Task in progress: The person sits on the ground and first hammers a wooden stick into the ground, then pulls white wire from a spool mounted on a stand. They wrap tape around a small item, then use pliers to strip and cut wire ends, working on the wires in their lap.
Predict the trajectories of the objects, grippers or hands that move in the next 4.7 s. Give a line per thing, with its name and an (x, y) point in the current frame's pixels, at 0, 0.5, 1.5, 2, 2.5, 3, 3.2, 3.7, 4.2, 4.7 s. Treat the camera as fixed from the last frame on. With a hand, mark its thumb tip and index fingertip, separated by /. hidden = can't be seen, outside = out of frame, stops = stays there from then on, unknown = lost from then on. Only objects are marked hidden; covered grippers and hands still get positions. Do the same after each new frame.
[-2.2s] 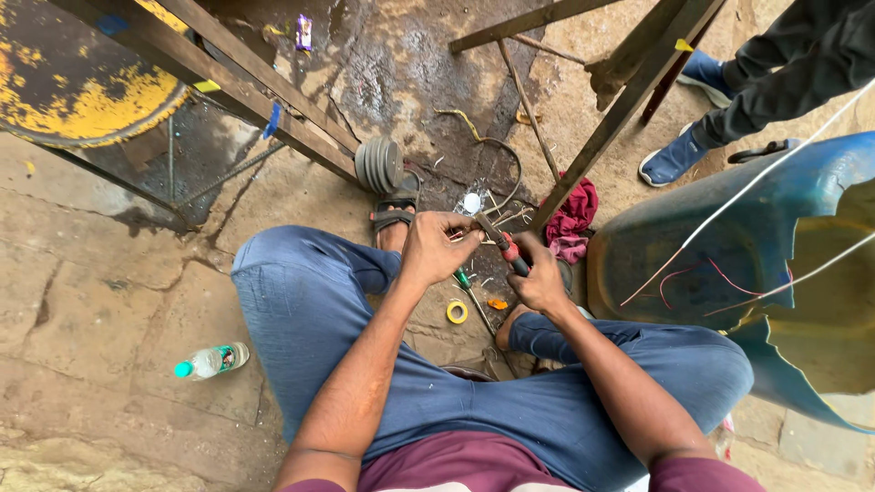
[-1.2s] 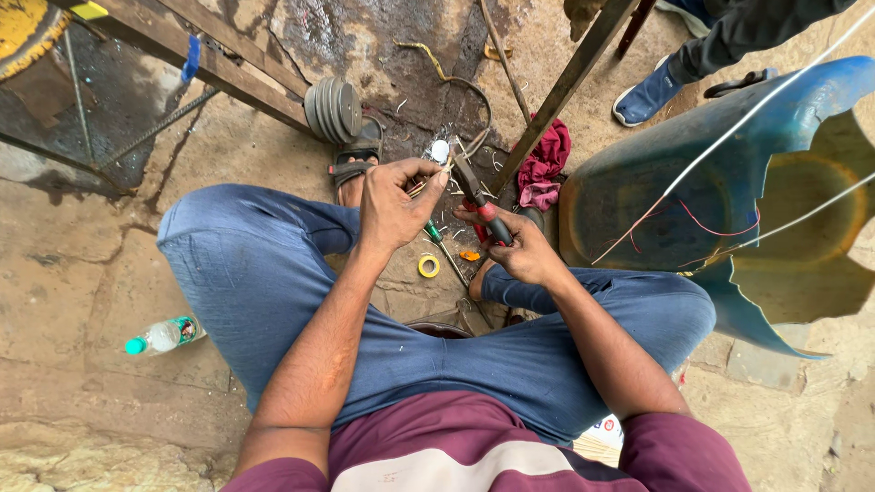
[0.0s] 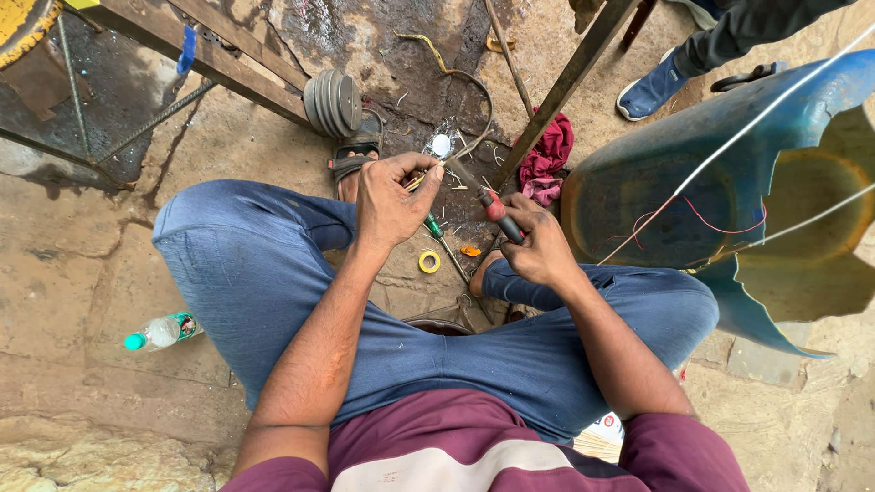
red and black handled pliers: (495, 209) (491, 212) (553, 168) (547, 174) (495, 195) (495, 191) (496, 191) (477, 200) (473, 211) (471, 208)
short cable with coloured wire ends: (422, 176) (421, 174) (478, 214) (452, 190) (462, 192) (465, 189) (463, 189) (458, 188) (430, 181) (427, 175)
left hand: (440, 169)/(435, 167) (437, 169)/(433, 168) (485, 218)/(489, 222) (463, 188)/(473, 175) (467, 192)/(470, 179) (463, 179)/(472, 178) (459, 174)/(471, 175) (460, 181)/(460, 183) (445, 179)/(434, 178) (444, 174)/(429, 174)
right hand: (511, 251)/(488, 221) (504, 265)/(490, 249) (517, 198)/(511, 194) (502, 198)/(506, 182) (466, 219)/(468, 217) (470, 218)/(470, 217) (470, 217)/(469, 217) (453, 228)/(453, 214) (468, 264)/(447, 233) (472, 264)/(448, 231)

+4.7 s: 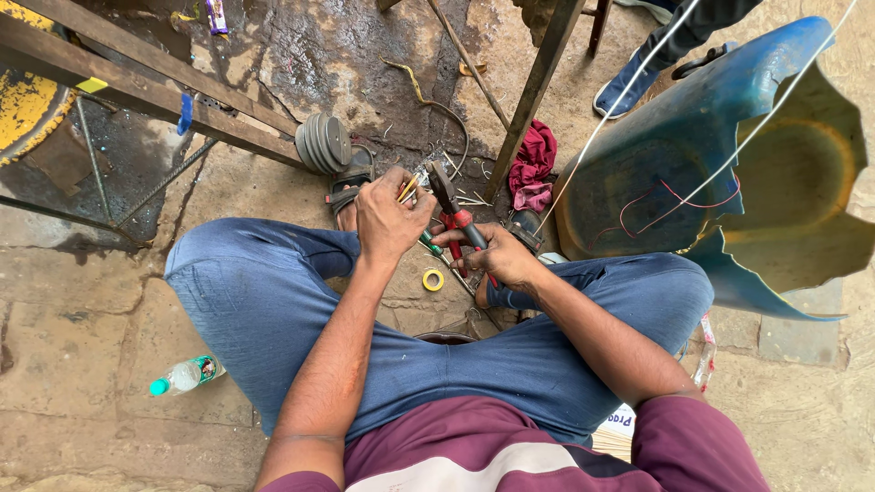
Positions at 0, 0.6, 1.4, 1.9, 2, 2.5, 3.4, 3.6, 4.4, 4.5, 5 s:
red and black handled pliers: (457, 217) (458, 224) (548, 154) (467, 201) (465, 203) (467, 211) (457, 215) (455, 220) (485, 193) (517, 159) (473, 196)
short cable with coloured wire ends: (409, 191) (413, 198) (422, 193) (440, 202) (440, 204) (453, 213) (412, 198) (408, 198) (424, 201) (418, 194) (448, 199)
left hand: (424, 188)/(410, 191) (431, 198)/(424, 205) (447, 186)/(418, 203) (441, 190)/(440, 187) (440, 192)/(441, 188) (456, 213)/(461, 209) (429, 193)/(424, 192) (424, 193)/(423, 198) (452, 191)/(419, 213) (448, 184)/(416, 208) (449, 192)/(455, 179)
right hand: (465, 270)/(438, 242) (471, 262)/(459, 254) (524, 202)/(509, 169) (444, 228)/(439, 226) (444, 228)/(440, 228) (442, 236)/(443, 241) (470, 255)/(455, 246) (465, 259)/(441, 232) (489, 246)/(462, 212) (503, 220)/(484, 184) (451, 221)/(449, 220)

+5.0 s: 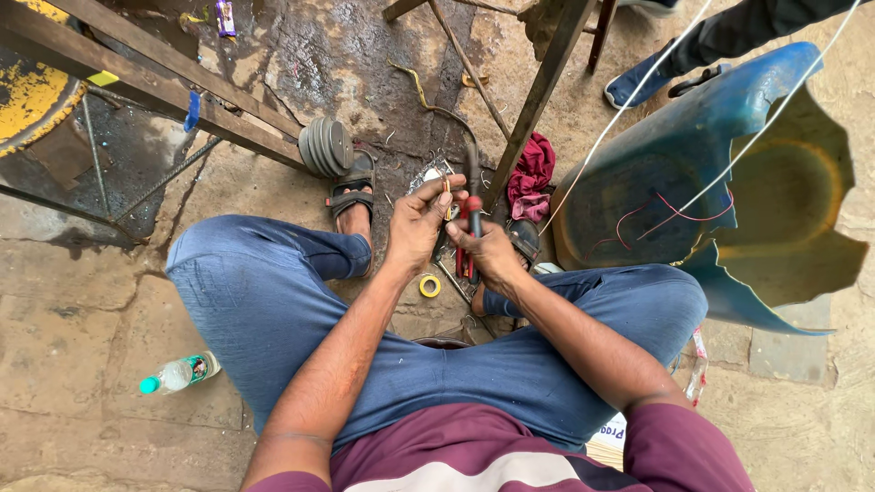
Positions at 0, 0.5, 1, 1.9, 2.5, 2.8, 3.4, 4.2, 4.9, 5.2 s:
red and black handled pliers: (473, 202) (480, 206) (459, 219) (477, 212) (470, 224) (496, 199) (464, 224) stops
short cable with coloured wire ends: (448, 205) (453, 195) (405, 185) (407, 183) (415, 188) (405, 200) (429, 197) (436, 198) (407, 185) (419, 190)
left hand: (450, 197)/(456, 185) (461, 207)/(467, 201) (425, 183)/(424, 183) (424, 176)/(422, 183) (451, 203)/(413, 205) (442, 185)/(398, 211) (432, 192)/(436, 213) (459, 201)/(429, 220) (422, 185)/(424, 181) (430, 201)/(432, 192)
right hand: (450, 226)/(448, 226) (457, 227)/(454, 231) (464, 264)/(436, 229) (486, 252)/(460, 217) (487, 262)/(466, 249) (498, 253)/(475, 230) (473, 262)/(440, 226) (479, 266)/(452, 230) (482, 273)/(448, 232) (476, 264)/(457, 226)

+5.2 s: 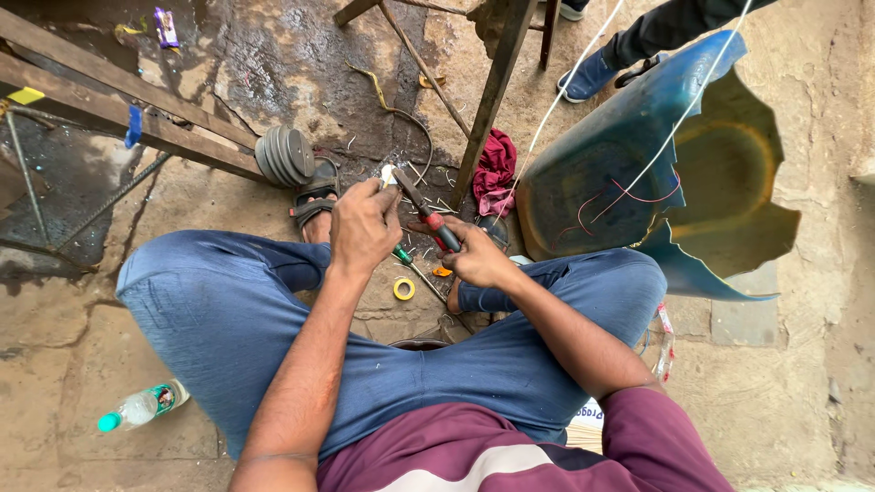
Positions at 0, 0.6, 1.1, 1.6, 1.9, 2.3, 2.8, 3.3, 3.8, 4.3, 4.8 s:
red and black handled pliers: (432, 220) (437, 217) (445, 199) (432, 216) (428, 218) (435, 216) (434, 220) (467, 190) (478, 183) (470, 178) (464, 182)
short cable with coloured wire ends: (383, 191) (393, 192) (410, 189) (407, 213) (398, 210) (407, 207) (412, 207) (422, 199) (437, 214) (436, 216) (430, 221)
left hand: (394, 201)/(396, 193) (414, 196)/(381, 216) (415, 191)/(402, 195) (396, 185)/(394, 185) (371, 182)/(372, 185) (330, 166)/(329, 165) (412, 195)/(403, 193) (417, 200)/(424, 196) (431, 216)/(432, 214) (431, 218)/(427, 216) (423, 220)/(426, 224)
right hand: (447, 261)/(424, 225) (455, 264)/(425, 239) (428, 220)/(423, 215) (411, 233)/(407, 234) (409, 235)/(406, 237) (415, 232)/(414, 233) (412, 240)/(417, 240) (438, 214)/(445, 196) (447, 208)/(453, 200) (447, 208)/(453, 202) (445, 221)/(442, 201)

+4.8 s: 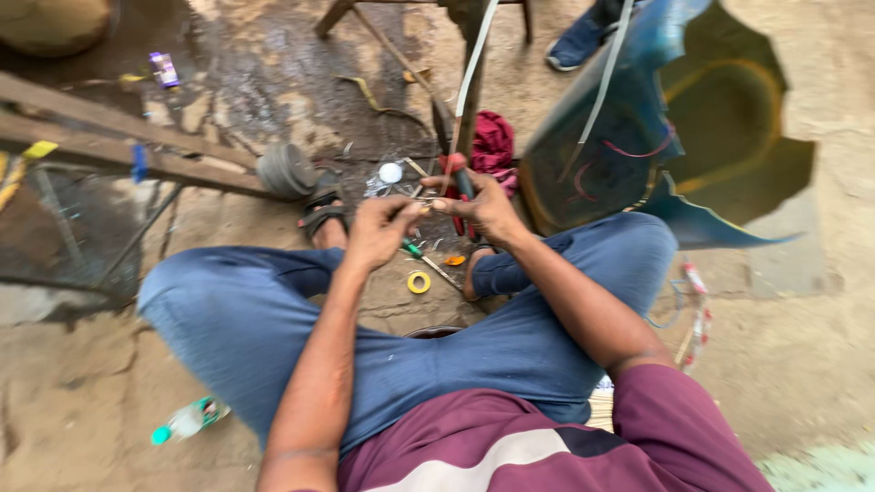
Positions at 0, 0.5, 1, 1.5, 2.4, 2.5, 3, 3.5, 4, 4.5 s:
red and black handled pliers: (453, 163) (461, 156) (461, 154) (424, 207) (426, 209) (428, 211) (433, 211) (435, 214) (432, 213) (427, 211)
short cable with coloured wire ends: (425, 206) (431, 205) (437, 201) (382, 196) (377, 197) (378, 198) (391, 198) (393, 204) (389, 204) (386, 201)
left hand: (418, 206)/(423, 211) (427, 205)/(429, 199) (434, 215)/(436, 204) (391, 187)/(389, 182) (393, 185)/(390, 188) (399, 188)/(392, 191) (414, 200)/(382, 211) (418, 199)/(379, 217) stops
right hand: (438, 204)/(434, 185) (440, 192)/(440, 187) (442, 187)/(442, 178) (437, 254)/(407, 226) (445, 249)/(431, 244) (447, 245)/(438, 246) (451, 246)/(445, 249) (457, 253)/(437, 249) (451, 250)/(439, 251) (450, 254)/(421, 244)

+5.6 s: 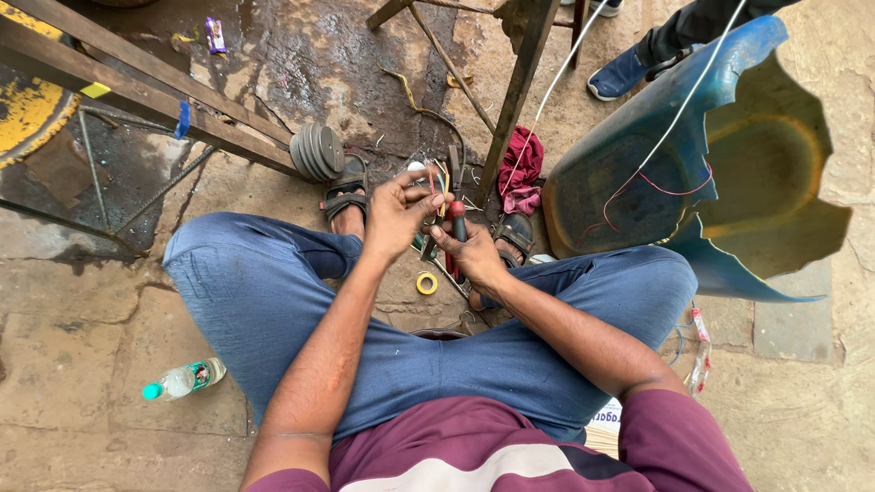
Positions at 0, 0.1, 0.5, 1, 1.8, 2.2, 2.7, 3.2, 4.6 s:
red and black handled pliers: (455, 208) (455, 209) (463, 203) (466, 205) (466, 199) (492, 181) (472, 192) (461, 205) (521, 180)
short cable with coloured wire ends: (442, 198) (439, 202) (434, 200) (433, 201) (439, 191) (447, 186) (431, 207) (423, 213) (414, 175)
left hand: (441, 198)/(437, 177) (442, 200)/(441, 186) (431, 191)/(434, 193) (425, 192)/(419, 180) (448, 192)/(456, 197) (451, 193)/(453, 202) (419, 175)/(430, 194) (405, 173)/(416, 188) (366, 136)/(376, 147)
right hand: (435, 232)/(433, 234) (436, 233)/(436, 237) (440, 226)/(438, 231) (442, 225)/(442, 231) (447, 221)/(445, 226) (459, 202)/(477, 198) (452, 201)/(453, 197) (441, 215)/(439, 228) (501, 182)/(509, 171)

